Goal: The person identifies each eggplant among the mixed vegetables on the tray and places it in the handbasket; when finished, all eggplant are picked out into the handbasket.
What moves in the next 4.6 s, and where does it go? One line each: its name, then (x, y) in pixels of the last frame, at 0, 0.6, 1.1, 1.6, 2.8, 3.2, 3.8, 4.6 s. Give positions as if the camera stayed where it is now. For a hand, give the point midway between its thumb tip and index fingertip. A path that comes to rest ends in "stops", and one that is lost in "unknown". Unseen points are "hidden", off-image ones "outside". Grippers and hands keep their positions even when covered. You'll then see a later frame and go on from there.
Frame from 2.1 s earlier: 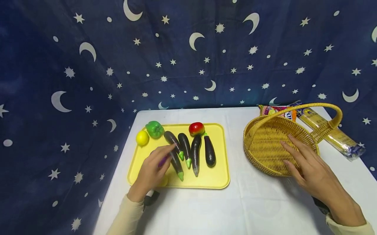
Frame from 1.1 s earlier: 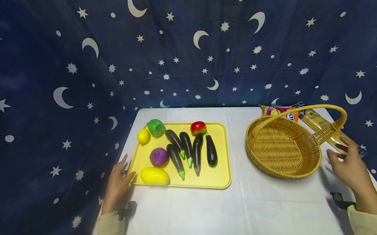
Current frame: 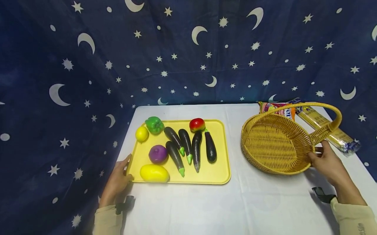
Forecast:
wicker handbasket: (278, 142) (272, 143) stops
dark eggplant with green stem: (211, 148) (211, 148) (211, 148) (211, 148) (209, 143) (208, 144) (220, 147) (260, 144)
right hand: (317, 146) (311, 149) (323, 143) (235, 150) (206, 145) (208, 146) (223, 156) (270, 155)

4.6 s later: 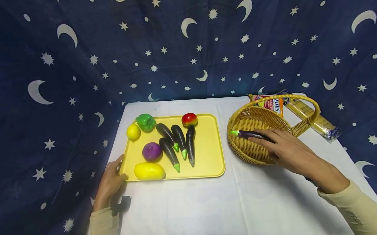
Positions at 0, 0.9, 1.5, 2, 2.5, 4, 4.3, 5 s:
dark eggplant with green stem: (252, 136) (251, 120) (251, 119) (251, 122) (251, 124) (257, 127) stops
right hand: (263, 146) (258, 123) (257, 121) (255, 122) (255, 121) (255, 126) (232, 137) (188, 144)

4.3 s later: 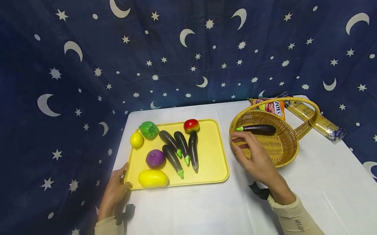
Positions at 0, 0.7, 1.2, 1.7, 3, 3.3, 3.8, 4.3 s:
long slender dark eggplant: (193, 150) (192, 148) (192, 148) (190, 145) (198, 150) (201, 151) (207, 148) (220, 148)
right hand: (232, 141) (190, 149) (192, 152) (192, 149) (201, 152) (205, 154) (214, 153) (229, 152)

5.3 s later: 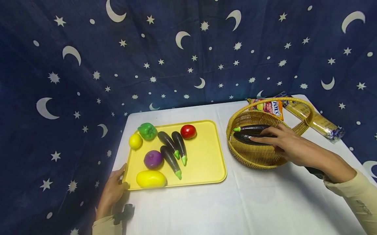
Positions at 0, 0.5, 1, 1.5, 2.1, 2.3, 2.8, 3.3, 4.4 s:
right hand: (266, 143) (269, 141) (270, 140) (269, 141) (261, 136) (260, 134) (258, 132) stops

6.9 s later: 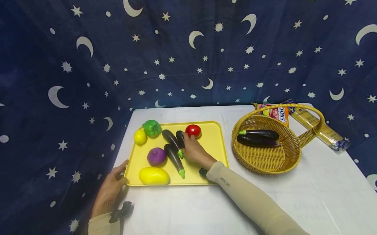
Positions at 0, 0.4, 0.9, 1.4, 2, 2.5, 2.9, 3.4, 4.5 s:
dark eggplant with green stem: (182, 141) (183, 143) (191, 147) (200, 151) (216, 146) (240, 145) (251, 147) (260, 147) (260, 145)
right hand: (183, 141) (185, 143) (191, 145) (200, 150) (216, 146) (242, 145) (254, 147) (263, 148) (266, 142)

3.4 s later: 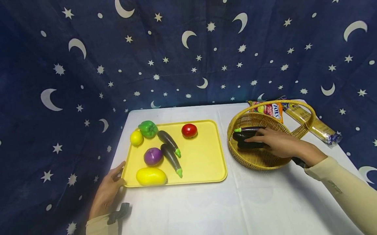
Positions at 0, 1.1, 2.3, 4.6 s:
right hand: (258, 144) (261, 139) (260, 140) (171, 144)

